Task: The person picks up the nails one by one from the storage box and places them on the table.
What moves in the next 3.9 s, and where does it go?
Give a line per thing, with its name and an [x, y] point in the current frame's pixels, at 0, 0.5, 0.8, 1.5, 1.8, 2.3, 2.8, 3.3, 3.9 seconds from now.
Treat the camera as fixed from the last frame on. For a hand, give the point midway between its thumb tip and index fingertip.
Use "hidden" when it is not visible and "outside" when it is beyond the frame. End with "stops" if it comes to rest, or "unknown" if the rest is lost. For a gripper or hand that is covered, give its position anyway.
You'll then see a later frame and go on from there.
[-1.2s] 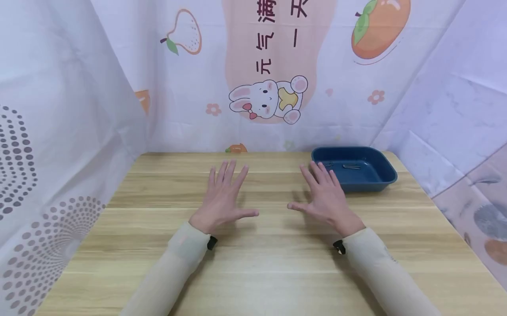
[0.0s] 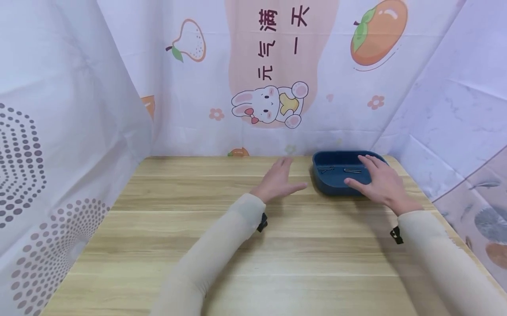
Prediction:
left hand: [300, 168] [316, 170] [319, 172] [322, 174] unknown
right hand: [355, 170] [378, 167] [389, 167] [391, 170] [392, 172] unknown

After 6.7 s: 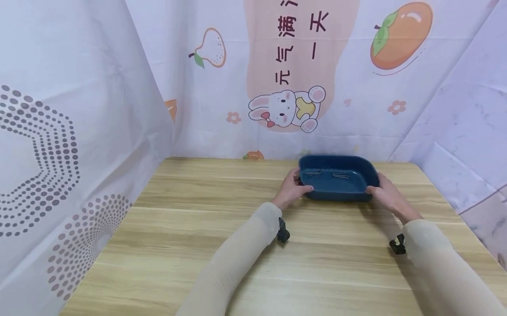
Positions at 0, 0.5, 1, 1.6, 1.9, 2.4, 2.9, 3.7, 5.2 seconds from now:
dark blue storage box: [338, 178] [335, 178] [332, 179] [327, 178] [325, 178] [322, 178] [319, 179] [315, 179] [305, 179]
left hand: [305, 178] [302, 178] [298, 178] [294, 178] [292, 178] [288, 178] [285, 179] [280, 179] [270, 180]
right hand: [373, 179] [368, 180] [366, 180] [361, 180] [359, 180] [355, 181] [352, 181] [347, 181] [336, 182]

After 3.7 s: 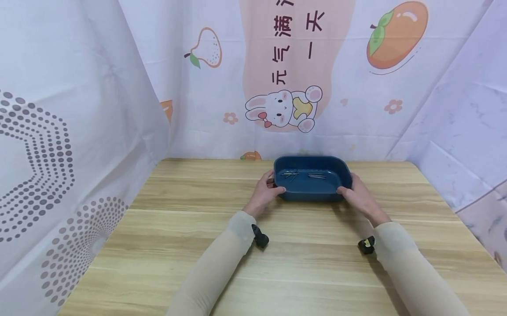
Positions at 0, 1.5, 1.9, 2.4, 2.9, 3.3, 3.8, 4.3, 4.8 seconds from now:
dark blue storage box: [312, 179] [302, 179] [300, 180] [298, 179] [294, 179] [292, 179] [290, 179] [288, 180] [286, 180]
left hand: [278, 179] [268, 180] [266, 180] [263, 181] [260, 181] [257, 181] [255, 181] [253, 182] [251, 182]
right hand: [345, 181] [334, 182] [332, 182] unknown

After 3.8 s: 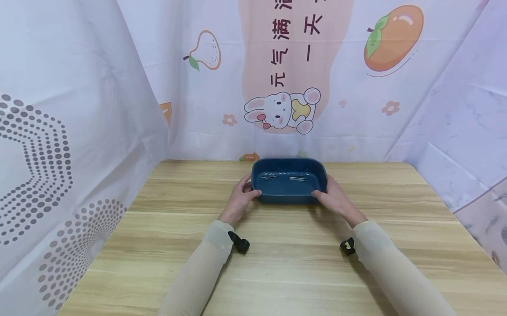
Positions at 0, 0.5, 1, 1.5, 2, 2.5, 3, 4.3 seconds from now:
right hand: [318, 183] [316, 183] [313, 183] [312, 183] [312, 184] [311, 185] [312, 184] [264, 173]

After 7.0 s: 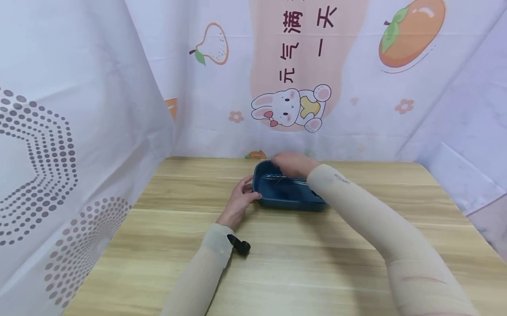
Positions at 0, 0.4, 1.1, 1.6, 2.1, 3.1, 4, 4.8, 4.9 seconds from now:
right hand: [275, 170] [295, 170] [331, 172] [341, 177] [341, 185] [341, 189] [341, 189] [335, 182] [335, 180]

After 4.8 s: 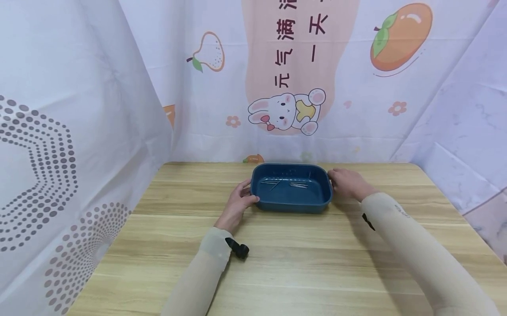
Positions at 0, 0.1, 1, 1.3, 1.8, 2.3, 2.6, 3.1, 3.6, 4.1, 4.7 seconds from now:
right hand: [332, 183] [331, 182] [317, 170] [306, 169] [289, 170] [279, 177] [274, 184] [271, 189] [270, 188] [270, 187] [269, 184]

